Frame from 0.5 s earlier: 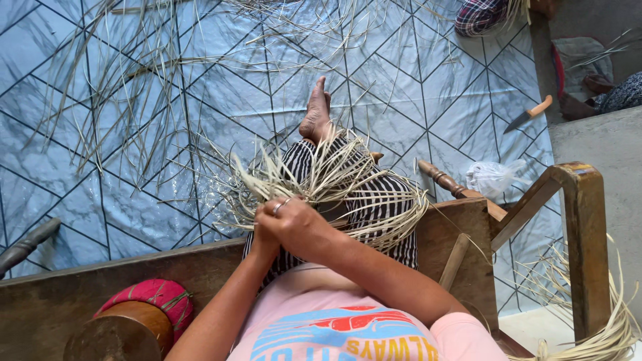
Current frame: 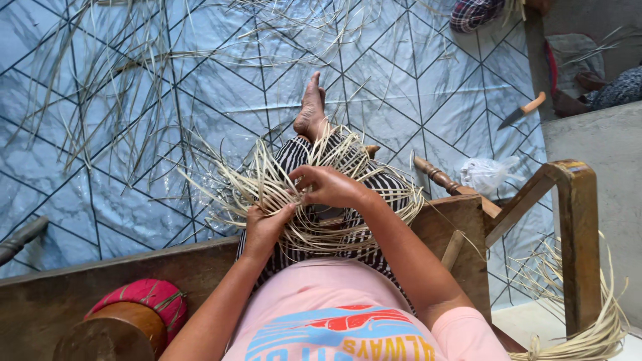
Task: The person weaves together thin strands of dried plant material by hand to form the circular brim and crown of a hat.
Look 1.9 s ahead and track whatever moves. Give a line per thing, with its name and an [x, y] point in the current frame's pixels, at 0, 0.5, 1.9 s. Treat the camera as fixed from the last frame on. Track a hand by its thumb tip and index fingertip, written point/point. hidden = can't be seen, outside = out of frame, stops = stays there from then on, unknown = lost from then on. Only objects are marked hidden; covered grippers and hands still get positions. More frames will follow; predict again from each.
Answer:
right hand: [306, 201]/[291, 179] [302, 208]/[296, 194] [296, 185]/[296, 187]

